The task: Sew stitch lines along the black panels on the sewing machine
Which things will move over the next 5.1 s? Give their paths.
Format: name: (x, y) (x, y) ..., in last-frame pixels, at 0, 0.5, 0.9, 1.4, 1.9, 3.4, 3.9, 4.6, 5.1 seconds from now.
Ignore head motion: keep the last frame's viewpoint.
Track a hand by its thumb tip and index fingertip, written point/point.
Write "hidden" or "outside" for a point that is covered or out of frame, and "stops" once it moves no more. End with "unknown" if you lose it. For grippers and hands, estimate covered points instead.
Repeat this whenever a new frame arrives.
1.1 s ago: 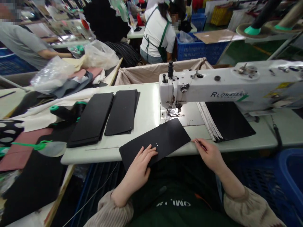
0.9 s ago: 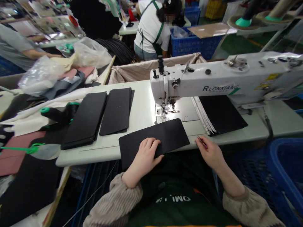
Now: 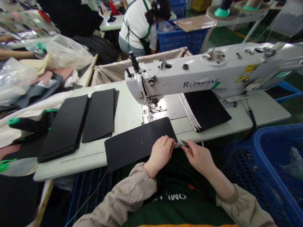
black rectangular panel: (140, 143) (141, 142) (140, 143) (141, 143) (137, 146) (62, 126) stops
black rectangular panel: (207, 110) (207, 110) (207, 110) (207, 110) (207, 110) (207, 110) (166, 139) (146, 146) (148, 146)
small thread snips: (185, 144) (180, 145) (181, 145) (186, 141) (178, 140) hidden (150, 176) (155, 122) (154, 122)
left hand: (174, 143)/(174, 145) (173, 145)/(173, 146) (173, 144)/(174, 145) (172, 172)/(167, 173) (99, 168)/(104, 163) (83, 134)/(92, 131) (164, 147)/(168, 133) (147, 131)/(148, 120) (149, 130)/(149, 116)
right hand: (185, 147)/(186, 148) (181, 149)/(183, 150) (182, 148)/(184, 149) (182, 144)/(186, 145) (173, 142)/(170, 139) unknown

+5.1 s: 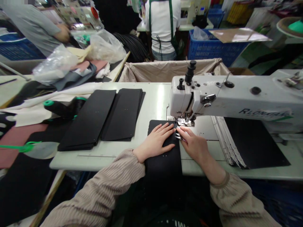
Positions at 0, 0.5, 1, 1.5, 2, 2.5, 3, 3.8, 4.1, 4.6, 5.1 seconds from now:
black rectangular panel: (164, 159) (164, 158) (164, 156) (163, 151) (163, 133) (163, 121) (162, 112) (161, 103) stops
left hand: (174, 146)/(177, 130) (174, 145)/(177, 129) (173, 142)/(177, 131) (172, 142)/(176, 132) (172, 142)/(176, 131) (171, 140)/(175, 131) (170, 138)/(175, 130) (171, 132)/(174, 123) stops

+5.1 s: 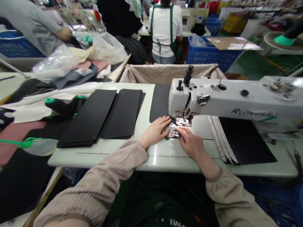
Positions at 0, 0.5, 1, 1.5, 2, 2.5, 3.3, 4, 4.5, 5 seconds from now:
black rectangular panel: (160, 102) (153, 131) (165, 159) (168, 157) (171, 157) (171, 157) (170, 157) (160, 188) (161, 191) (55, 115)
small thread snips: (181, 137) (183, 138) (221, 170) (220, 177) (212, 178) (214, 178) (212, 176) (226, 162) (221, 158) (212, 159)
left hand: (170, 130)/(172, 120) (167, 138)/(160, 127) (161, 176)/(172, 161) (205, 173)/(207, 169) (201, 170)/(202, 171) (204, 170)/(203, 170) (158, 179)/(164, 165) (110, 166)/(116, 150) (105, 169)/(113, 157) outside
right hand: (181, 137)/(177, 129) (183, 139)/(179, 132) (215, 168)/(209, 164) (217, 182)/(216, 179) (214, 182)/(215, 184) (215, 182)/(216, 186) (208, 176)/(205, 163) (214, 166)/(211, 159) (207, 161)/(207, 153) (204, 162)/(197, 151)

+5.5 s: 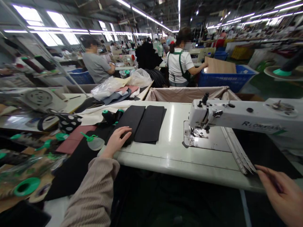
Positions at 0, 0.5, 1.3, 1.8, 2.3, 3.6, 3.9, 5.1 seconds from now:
black rectangular panel: (267, 153) (262, 151) (177, 174) (181, 161) (183, 161) (181, 157) (181, 154) (181, 127)
small thread snips: (275, 184) (273, 181) (195, 148) (197, 145) stops
right hand: (256, 177)/(251, 169) (272, 179)/(263, 164) (196, 151)/(190, 142) (200, 146)/(195, 138) stops

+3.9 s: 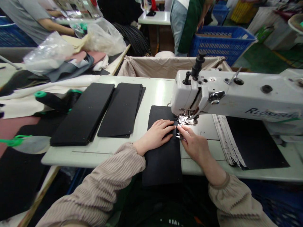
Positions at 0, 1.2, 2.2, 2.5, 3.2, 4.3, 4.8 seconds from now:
black rectangular panel: (162, 148) (163, 113) (161, 99) (161, 99) (162, 100) (168, 162) (181, 166)
small thread snips: (180, 136) (181, 136) (184, 138) (184, 138) (184, 136) (232, 178) (226, 180)
left hand: (172, 135)/(177, 128) (170, 133)/(177, 127) (171, 130)/(175, 122) (172, 130)/(175, 120) (171, 128)/(175, 120) (157, 176)/(169, 160) (208, 176)/(210, 175)
right hand: (183, 137)/(178, 127) (184, 137)/(179, 127) (184, 137)/(180, 127) (184, 137)/(180, 127) (185, 137)/(180, 128) (226, 174)/(218, 169) (224, 185)/(223, 183)

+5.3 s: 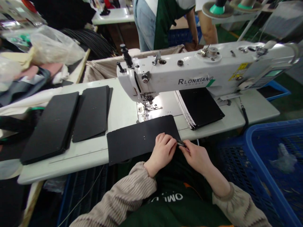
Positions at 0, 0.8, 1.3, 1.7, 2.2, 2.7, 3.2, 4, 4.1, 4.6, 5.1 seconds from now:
black rectangular panel: (143, 138) (140, 138) (120, 161) (108, 163) (5, 125) (36, 126) (39, 128) stops
black rectangular panel: (201, 107) (201, 107) (201, 107) (201, 107) (201, 107) (201, 107) (201, 107) (201, 107) (201, 106) (171, 129) (132, 155)
small thread snips: (182, 144) (181, 143) (175, 125) (163, 125) (168, 129) (194, 133) (185, 138) (202, 136) (201, 132) (167, 168) (141, 119)
left hand: (175, 144)/(177, 144) (129, 159)/(134, 148) (78, 155)/(85, 149) (62, 156)/(77, 148) (2, 139)/(18, 130) (65, 139)/(58, 127) (144, 105)/(154, 108) (148, 106)/(157, 110) (150, 113)/(158, 118) (142, 125)/(151, 122) (133, 143)/(130, 128)
right hand: (182, 147)/(184, 149) (180, 144)/(177, 137) (166, 130)/(168, 128) (156, 130)/(158, 129) (161, 132)/(163, 133) (185, 133)/(185, 130) (176, 138)/(175, 138) (193, 134)/(192, 125) (195, 131)/(195, 118) (161, 167)/(155, 165) (144, 120)/(137, 113)

